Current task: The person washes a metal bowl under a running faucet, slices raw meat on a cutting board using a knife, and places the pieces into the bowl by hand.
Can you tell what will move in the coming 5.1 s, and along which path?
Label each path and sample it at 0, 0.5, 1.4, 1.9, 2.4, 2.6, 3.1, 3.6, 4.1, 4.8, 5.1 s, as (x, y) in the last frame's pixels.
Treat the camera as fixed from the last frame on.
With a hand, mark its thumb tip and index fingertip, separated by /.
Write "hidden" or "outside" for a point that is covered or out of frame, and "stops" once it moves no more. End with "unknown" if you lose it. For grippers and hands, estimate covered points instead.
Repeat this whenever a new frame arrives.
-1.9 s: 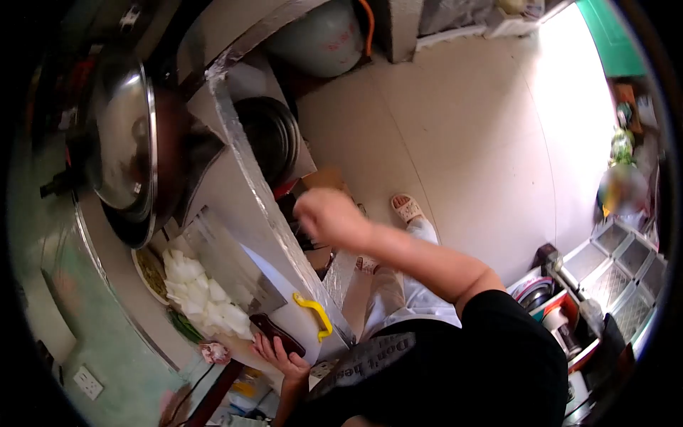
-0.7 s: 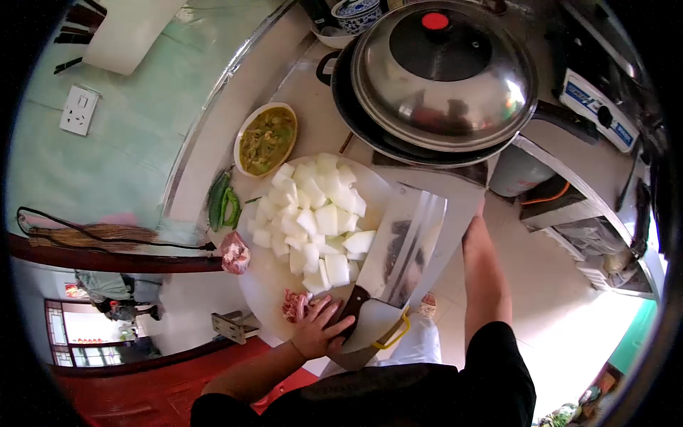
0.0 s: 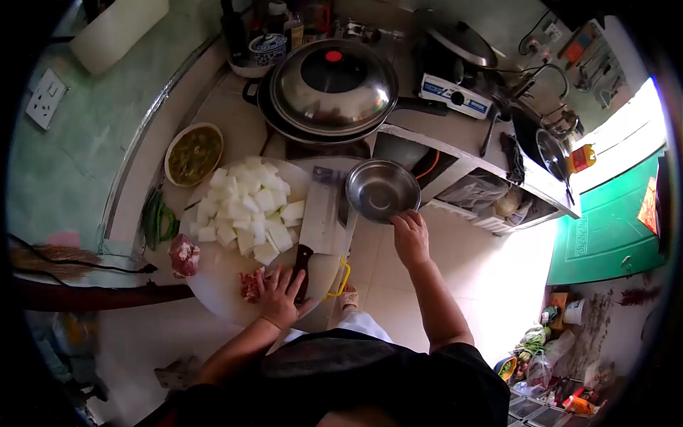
steel cleaver with dark handle: (320, 222) (331, 223) (254, 217) (236, 216) (247, 218) stops
small stainless steel bowl: (382, 191) (408, 176) (366, 196) (377, 206) (408, 235) (432, 239) (542, 221) (538, 168) (525, 145) (522, 133) (525, 131)
left hand: (307, 297)/(304, 272) (302, 280)/(288, 259) (259, 301)/(243, 285) (263, 271)/(252, 268) (305, 269)/(268, 252) (412, 262)/(402, 236) (532, 228)/(532, 226) (530, 168)/(530, 169) (522, 150)/(518, 148) (520, 138)/(515, 138) (523, 133)/(520, 120)
right hand: (397, 225)/(393, 218) (420, 215)/(418, 210) (387, 232)/(383, 227) (408, 243)/(408, 239) (429, 280)/(430, 271) (445, 281)/(445, 272) (539, 249)/(538, 245) (554, 187)/(555, 180) (542, 105)/(536, 107) (520, 109)/(516, 110) (531, 131)/(527, 129)

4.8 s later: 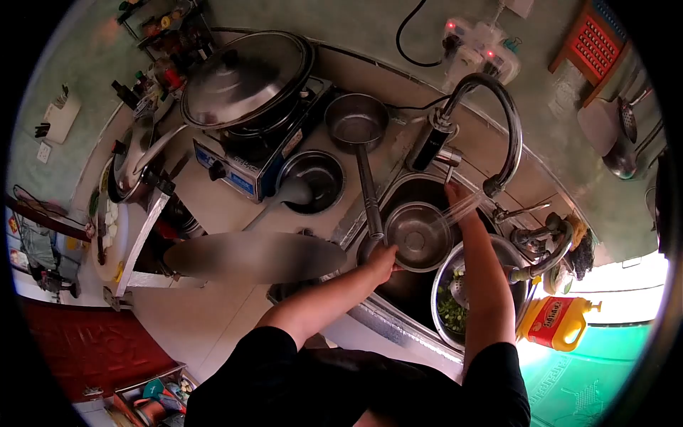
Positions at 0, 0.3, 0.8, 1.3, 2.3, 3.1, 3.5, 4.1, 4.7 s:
small stainless steel bowl: (417, 236) (423, 235) (427, 231) (418, 228) (423, 236) (409, 273) (403, 298) (249, 328) (129, 323)
chrome faucet lever: (449, 171) (450, 171) (450, 171) (450, 171) (450, 171) (452, 168) (453, 161) (433, 178) hidden
left hand: (398, 245)/(398, 240) (413, 238)/(413, 211) (412, 255)/(417, 237) (400, 246)/(395, 224) (401, 250)/(406, 247) (384, 283)/(408, 268) (379, 305)/(415, 298) (247, 339)/(235, 308) (139, 336)/(137, 324)
right hand: (445, 187)/(446, 187) (443, 239)/(441, 232) (443, 249)/(446, 240) (415, 247)/(417, 244) (462, 221)/(460, 222) (448, 175)/(442, 178) (457, 156)/(458, 169) (438, 236)/(433, 240) (145, 318)/(152, 314)

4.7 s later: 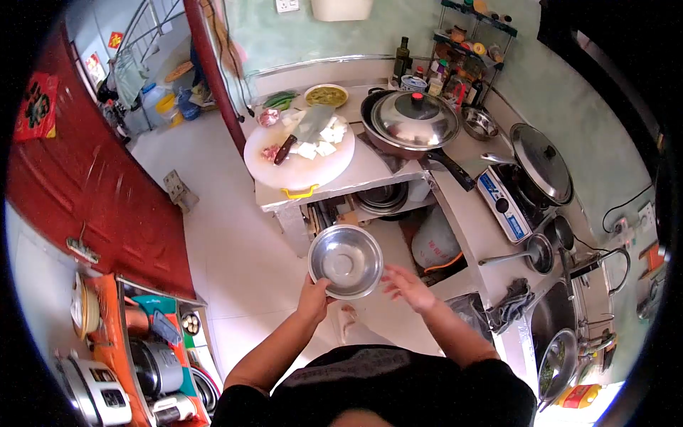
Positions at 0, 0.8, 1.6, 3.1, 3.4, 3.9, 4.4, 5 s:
steel cleaver with dark handle: (308, 127) (308, 127) (315, 95) (251, 187) (255, 174) (254, 158) (270, 158) (270, 141)
small stainless steel bowl: (345, 262) (245, 162) (287, 163) (310, 165) stops
pile of small raw meat slices: (270, 153) (270, 153) (270, 153) (272, 160) (275, 163) (277, 152) (312, 172) (312, 172)
left hand: (330, 281)/(324, 265) (234, 182)/(232, 174) (269, 167)/(277, 160) (263, 156)/(271, 153) (270, 153)/(279, 147) (266, 143)/(276, 130) (287, 139)/(295, 133) (265, 113)/(272, 106)
right hand: (392, 272)/(386, 271) (286, 149)/(308, 139) (284, 132)/(306, 118) (222, 201)/(224, 206) (230, 186)/(232, 190) (224, 171)/(233, 173) (231, 183)/(242, 185) (248, 160)/(253, 161)

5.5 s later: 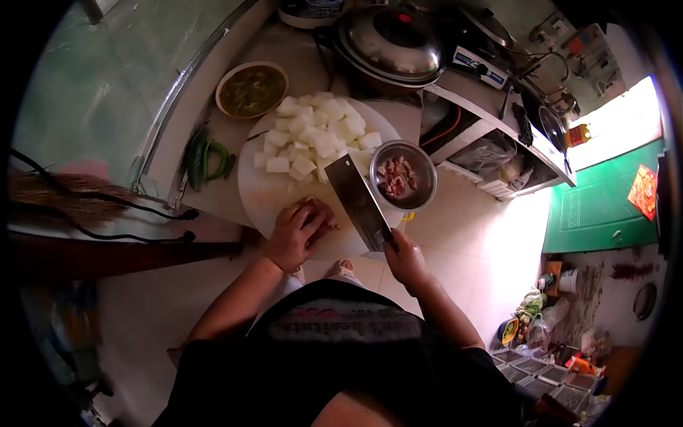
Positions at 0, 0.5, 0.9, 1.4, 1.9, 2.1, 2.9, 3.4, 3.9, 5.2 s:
steel cleaver with dark handle: (361, 205) (334, 205) (320, 211) (305, 201) (291, 194) (315, 213) (290, 200) (334, 212) (342, 216) (337, 226)
large chunk of raw meat: (315, 216) (311, 217) (306, 216) (303, 218) (301, 221) (301, 220) (299, 224) (265, 204) (258, 174) (258, 174)
thick slab of raw meat: hidden hidden hidden hidden hidden hidden (296, 192) (299, 198) (302, 204) (322, 226)
left hand: (313, 241)/(322, 215) (319, 238)/(320, 222) (319, 237)/(318, 221) (317, 234)/(321, 219) (314, 237)/(314, 220) (314, 238)/(315, 222) (302, 252)/(299, 238) (281, 213)/(264, 191) (299, 201)/(301, 189) (319, 240)/(321, 226)
right hand: (388, 244)/(387, 232) (381, 242)/(378, 229) (363, 250)/(365, 242) (344, 237)/(346, 229) (331, 228)/(334, 216) (358, 244)/(356, 233) (335, 234)/(332, 224) (364, 247)/(369, 242) (364, 242)/(358, 231) (378, 261)/(381, 254)

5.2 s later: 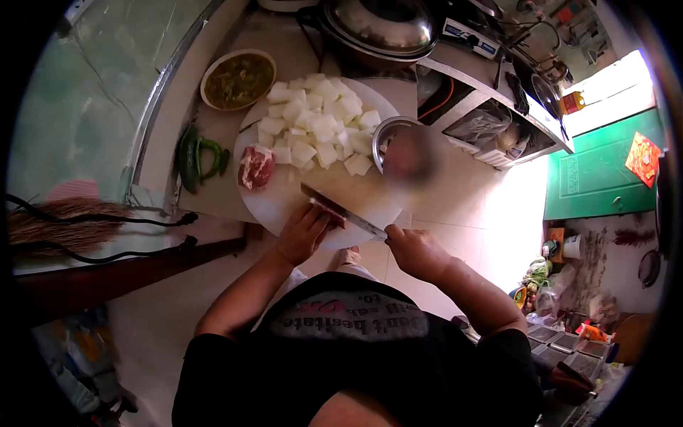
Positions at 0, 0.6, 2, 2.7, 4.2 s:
steel cleaver with dark handle: (346, 212) (324, 204) (343, 201) (346, 203) (343, 218)
thick slab of raw meat: (329, 213) (330, 215) (326, 216) (326, 214) (316, 208)
right hand: (392, 245)/(395, 237) (374, 231)/(371, 221) (390, 233)/(394, 227) (389, 238)/(391, 233) (394, 247)/(391, 236)

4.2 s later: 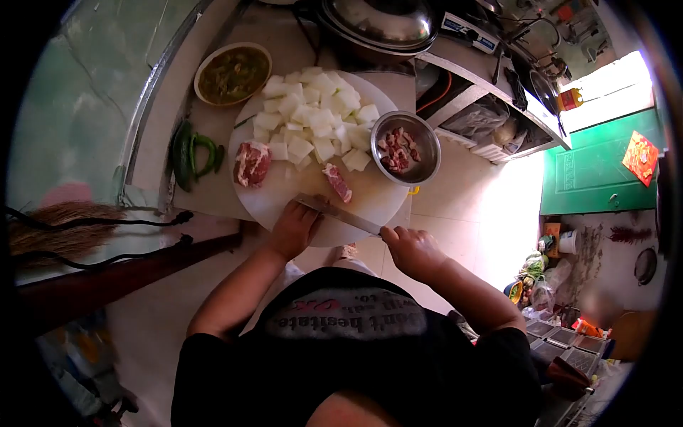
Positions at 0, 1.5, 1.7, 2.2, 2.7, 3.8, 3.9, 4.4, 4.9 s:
steel cleaver with dark handle: (341, 216) (344, 219) (313, 207) (334, 216) (315, 202) (312, 207) (305, 201) (314, 208) (321, 210)
right hand: (394, 245)/(390, 234) (393, 247)/(388, 238) (367, 237)/(356, 218) (382, 246)/(371, 226) (368, 239)/(355, 219) (360, 243)/(356, 227) (352, 236)/(347, 220) (360, 240)/(357, 227) (369, 239)/(366, 228)

